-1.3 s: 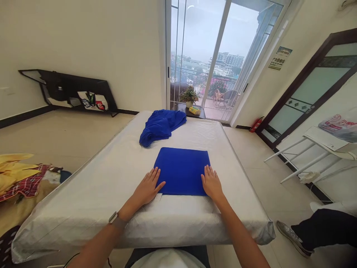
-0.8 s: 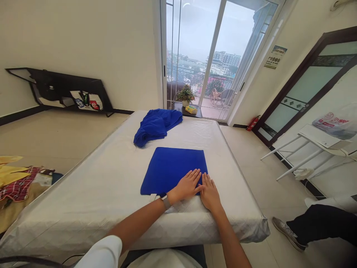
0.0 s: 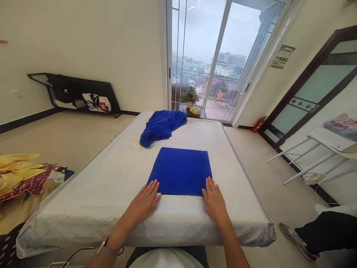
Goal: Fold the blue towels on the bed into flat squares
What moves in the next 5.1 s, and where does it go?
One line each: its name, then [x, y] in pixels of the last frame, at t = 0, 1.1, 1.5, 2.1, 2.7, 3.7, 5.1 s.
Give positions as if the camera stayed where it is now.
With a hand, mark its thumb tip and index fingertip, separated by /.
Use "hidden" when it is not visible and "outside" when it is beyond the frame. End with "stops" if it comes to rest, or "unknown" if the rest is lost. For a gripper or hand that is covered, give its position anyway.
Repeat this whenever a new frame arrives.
blue towel: [182, 171] [182, 171] [182, 171] [180, 167] [181, 166] [202, 194] [202, 133]
left hand: [161, 196]/[162, 182] [154, 196]/[156, 187] [154, 192]/[155, 194] [155, 195]/[157, 189] [144, 185]/[149, 180] [144, 156]/[154, 151] [184, 140]/[185, 141]
right hand: [203, 189]/[206, 179] [205, 195]/[204, 187] [211, 194]/[208, 194] [212, 181]/[207, 178] [217, 178]/[212, 174] [266, 174]/[263, 170] [221, 146]/[219, 145]

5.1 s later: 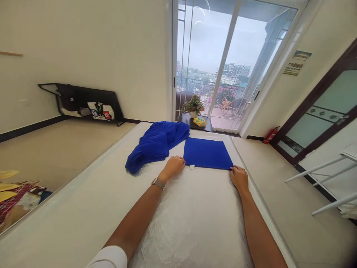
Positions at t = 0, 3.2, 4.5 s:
blue towel: [207, 153] [202, 163] [202, 163]
left hand: [183, 163]/[185, 163] outside [61, 265]/[73, 248]
right hand: [233, 171]/[230, 168] outside outside

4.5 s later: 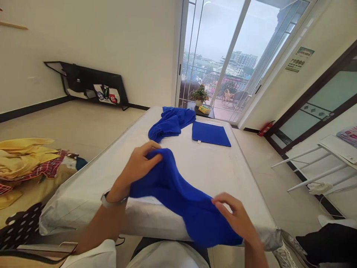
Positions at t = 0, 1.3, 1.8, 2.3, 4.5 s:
blue towel: [181, 197] [162, 208] [178, 200] [185, 199] [183, 174]
left hand: [162, 153]/[160, 153] [98, 153]/[95, 153] unknown
right hand: [218, 205]/[214, 204] [230, 237]/[234, 232] [281, 215]/[283, 216] [289, 185]/[289, 185] [232, 168]/[232, 164]

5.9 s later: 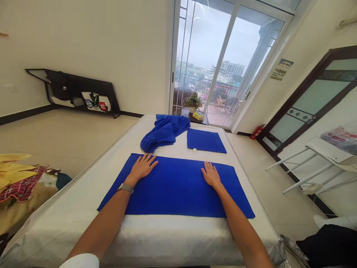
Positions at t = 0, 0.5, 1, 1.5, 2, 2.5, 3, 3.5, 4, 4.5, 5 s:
left hand: [157, 163]/[156, 155] [157, 163]/[156, 155] [165, 166]/[165, 158] [166, 168]/[166, 159] [194, 171]/[192, 161] [153, 166]/[150, 157] [140, 162]/[135, 154] [139, 163]/[137, 155] [150, 157]/[143, 153] [187, 168]/[183, 159] [145, 161]/[141, 154]
right hand: [203, 169]/[205, 163] [227, 171]/[230, 167] [182, 166]/[186, 160] [222, 170]/[225, 165] [226, 170]/[230, 166] [226, 171]/[230, 167] [222, 170]/[226, 165] [188, 167]/[191, 161] [227, 171]/[231, 167] unknown

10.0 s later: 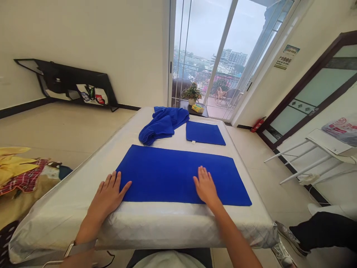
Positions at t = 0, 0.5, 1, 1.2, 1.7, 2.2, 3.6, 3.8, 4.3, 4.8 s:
left hand: [128, 185]/[118, 173] [128, 186]/[120, 174] [135, 176]/[128, 168] [182, 183]/[180, 169] [159, 179]/[154, 165] [133, 174]/[125, 163] [190, 174]/[188, 163] [184, 172]/[181, 161] [135, 161]/[127, 153] [136, 160]/[128, 153]
right hand: [195, 177]/[199, 168] [206, 180]/[212, 171] [230, 182]/[237, 177] [230, 182]/[237, 177] unknown

